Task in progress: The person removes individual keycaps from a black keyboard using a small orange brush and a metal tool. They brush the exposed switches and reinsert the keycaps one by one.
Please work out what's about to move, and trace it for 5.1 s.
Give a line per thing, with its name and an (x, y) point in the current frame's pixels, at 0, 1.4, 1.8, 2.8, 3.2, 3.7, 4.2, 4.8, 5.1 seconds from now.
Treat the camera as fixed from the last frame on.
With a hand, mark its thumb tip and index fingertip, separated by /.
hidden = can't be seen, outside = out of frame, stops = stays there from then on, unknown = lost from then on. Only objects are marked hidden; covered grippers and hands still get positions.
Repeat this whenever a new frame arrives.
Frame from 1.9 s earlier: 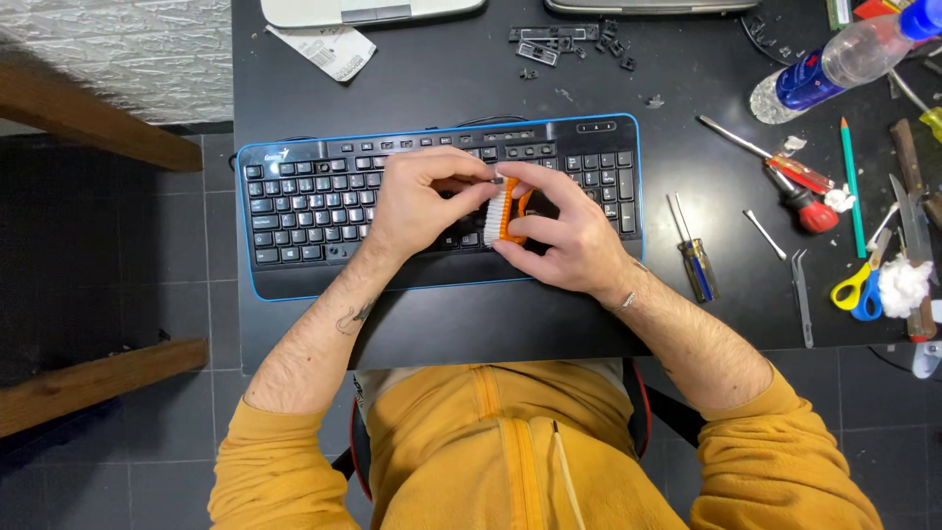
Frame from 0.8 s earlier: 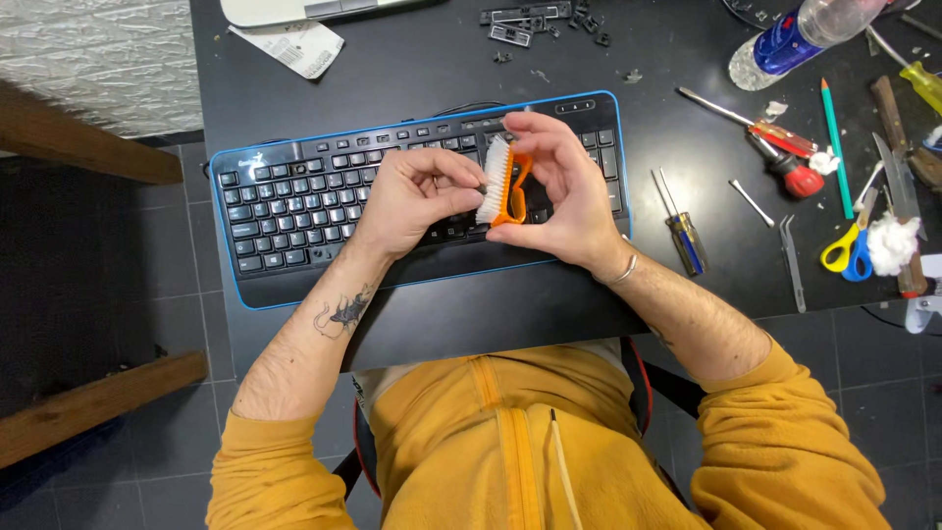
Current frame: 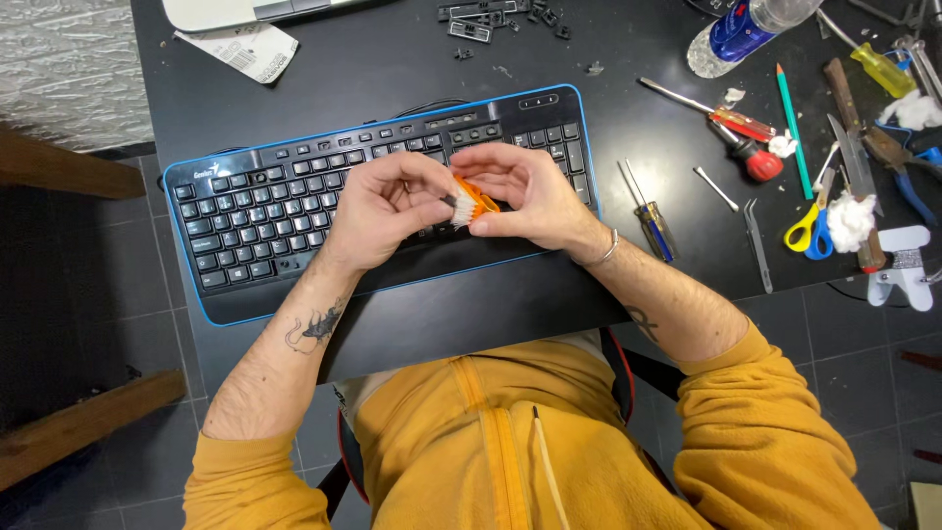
orange brush with white bristles: (473, 202) (475, 181) (470, 175) (459, 194) (446, 227) (454, 217) (455, 210) (476, 173) (541, 130)
small black keycap: (449, 202) (441, 175) hidden hidden (425, 165) (428, 172) (420, 157) (427, 157) (431, 157)
left hand: (452, 203)/(450, 179) (435, 172)/(439, 174) (442, 183)/(448, 180) (435, 172)/(437, 161) (421, 166)/(422, 154) (439, 178)/(441, 164) (420, 156)/(426, 146) (435, 170)/(439, 156) (422, 161)/(426, 151)
right hand: (468, 237)/(454, 162) (494, 200)/(471, 163) (481, 199)/(469, 159) (449, 236)/(461, 212) (446, 269)/(457, 241) (450, 260)/(467, 219) (448, 258)/(466, 197) (488, 186)/(494, 140) (586, 142)/(554, 95)

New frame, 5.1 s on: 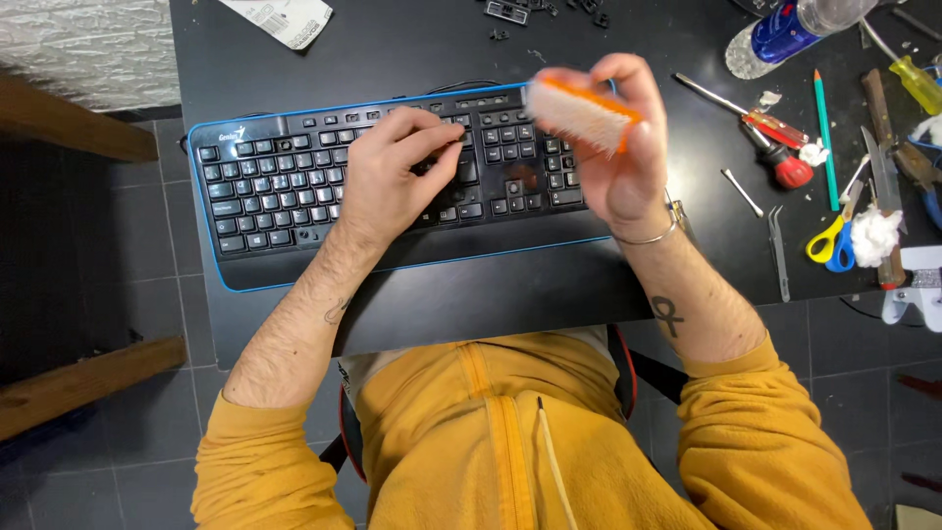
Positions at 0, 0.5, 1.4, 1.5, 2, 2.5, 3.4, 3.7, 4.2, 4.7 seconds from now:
orange brush with white bristles: (583, 113) (476, 255) (476, 261) (477, 263) (480, 267) (480, 265) (478, 262) (484, 259) (485, 237) (501, 178)
small black keycap: (464, 135) (456, 139) (459, 137) (458, 136) (470, 101) (468, 103) (468, 105) hidden hidden hidden
small black keycap: hidden hidden hidden hidden hidden hidden hidden hidden (503, 12) (462, 129)
left hand: (454, 139)/(460, 129) (455, 138)/(458, 135) (456, 140)/(460, 118) (456, 136)/(464, 128) (467, 102)/(471, 100) (460, 101)/(464, 103) (466, 104)/(467, 97) (501, 36)/(507, 16) (501, 22)/(506, 7) (461, 136)/(462, 112)
right hand: (632, 128)/(598, 79) (477, 310)/(474, 237) (476, 306)/(463, 246) (479, 309)/(464, 249) (483, 310)/(460, 248) (483, 309)/(460, 246) (481, 305)/(455, 242) (486, 303)/(462, 239) (483, 283)/(469, 225) (491, 229)/(497, 160)

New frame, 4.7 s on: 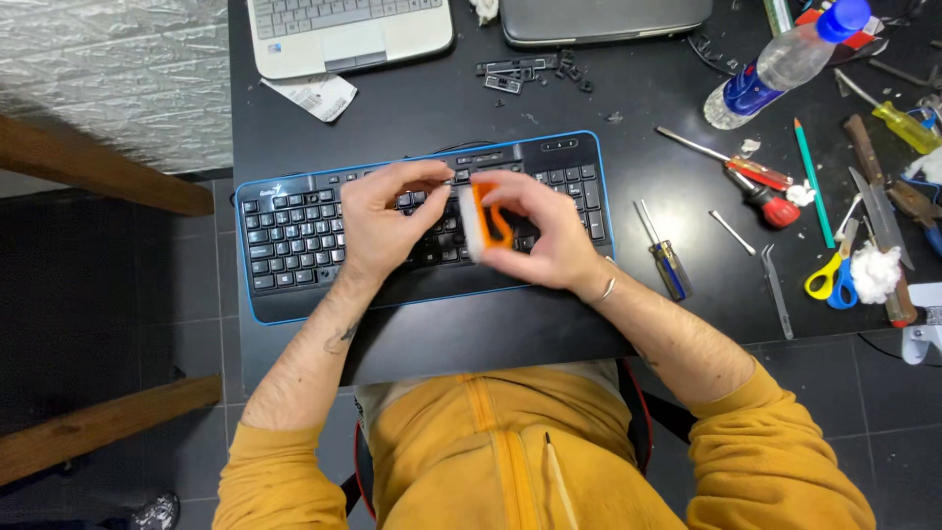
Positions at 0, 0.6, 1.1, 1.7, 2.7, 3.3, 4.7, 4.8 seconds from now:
orange brush with white bristles: (484, 219) (494, 195) (481, 212) (478, 200) (484, 201) (488, 200) (485, 200) (490, 195)
left hand: (451, 186)/(449, 166) (453, 193)/(449, 183) (451, 192)/(450, 185) (449, 195)/(451, 183) (446, 195)/(444, 178) (447, 194)/(450, 186) (447, 194)/(454, 193) (446, 194)/(452, 194)
right hand: (476, 264)/(481, 205) (511, 211)/(508, 171) (492, 234)/(495, 185) (464, 244)/(492, 184) (488, 229)/(506, 176) (511, 207)/(507, 165) (505, 201)/(500, 175) (515, 191)/(507, 168)

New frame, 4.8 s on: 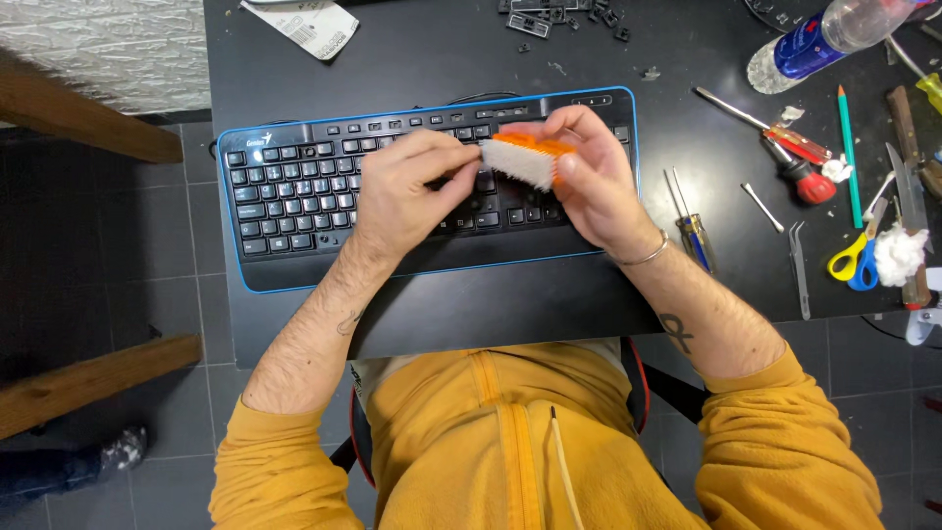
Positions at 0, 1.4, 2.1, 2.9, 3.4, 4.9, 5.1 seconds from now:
orange brush with white bristles: (527, 159) (483, 276) (482, 269) stops
small black keycap: (480, 156) (481, 125) (409, 97) (453, 116) stops
left hand: (474, 156)/(482, 157) (475, 124)/(480, 122) (405, 97)/(407, 91) (446, 114)/(451, 116) (452, 113)/(457, 116) (453, 122)/(448, 111) (450, 122)/(449, 113)
right hand: (559, 157)/(546, 128) (488, 314)/(479, 262) (487, 309)/(474, 254) (481, 307)/(472, 252) (483, 309)/(471, 254) stops

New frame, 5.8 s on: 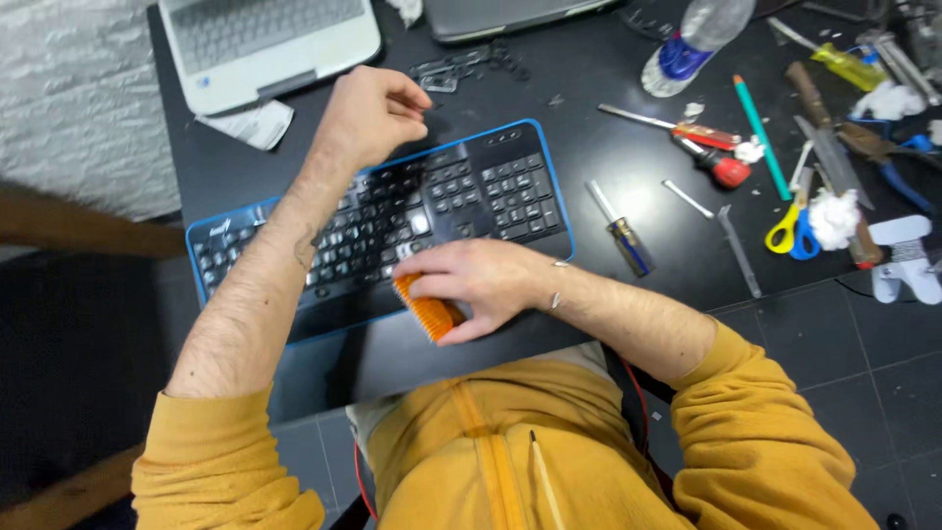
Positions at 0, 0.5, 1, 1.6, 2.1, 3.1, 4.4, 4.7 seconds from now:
orange brush with white bristles: (428, 306) (437, 311) (440, 302) (424, 227) (428, 207) (427, 203) (413, 222) (406, 265)
small black keycap: hidden hidden (536, 45) (374, 193) (386, 209) (392, 205) (402, 222) (376, 196)
left hand: (423, 131)/(429, 112) (555, 102)/(566, 86) (523, 52)/(537, 43) (376, 201)/(364, 185) (386, 214)/(382, 198) (392, 213)/(389, 196) (403, 225)/(399, 215) (373, 201)/(372, 189)
right hand: (437, 343)/(412, 297) (444, 345)/(419, 303) (446, 338)/(419, 295) (431, 257)/(424, 201) (456, 201)/(435, 178) (449, 211)/(445, 168) (410, 269)/(409, 227) (419, 310)/(409, 262)

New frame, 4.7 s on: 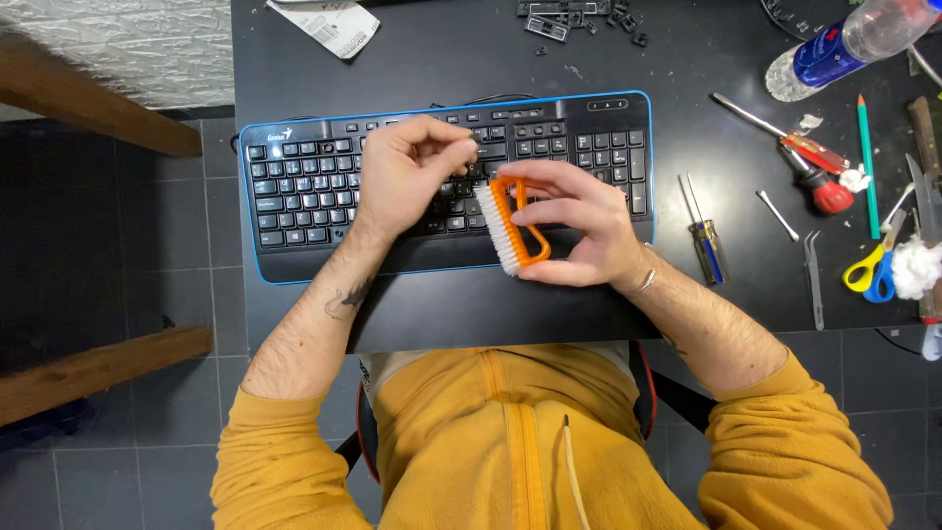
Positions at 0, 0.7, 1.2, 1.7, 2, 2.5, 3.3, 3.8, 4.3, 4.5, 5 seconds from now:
orange brush with white bristles: (509, 224) (519, 188) (530, 166) (524, 181) (510, 213) (515, 197) (542, 154) (521, 184) (520, 193) (519, 199) (523, 173)
small black keycap: (474, 140) (479, 137) (501, 166) (494, 161) (461, 130) (485, 146) (508, 183) (481, 152) (483, 156) (482, 151) (487, 149)
left hand: (470, 144)/(471, 131) (469, 142)/(476, 124) (496, 173)/(501, 160) (494, 165)/(496, 155) (458, 132)/(457, 124) (477, 149)/(477, 131) (502, 187)/(503, 175) (476, 154)/(477, 147) (481, 162)/(476, 136) (479, 158)/(476, 137) (478, 153)/(489, 142)
right hand: (513, 275)/(512, 221) (505, 234)/(518, 184) (529, 207)/(535, 163) (520, 232)/(528, 178) (522, 257)/(517, 209) (502, 254)/(519, 201) (520, 204)/(549, 163) (515, 236)/(526, 187) (514, 250)/(526, 192) (526, 253)/(525, 196) (519, 219)/(528, 173)

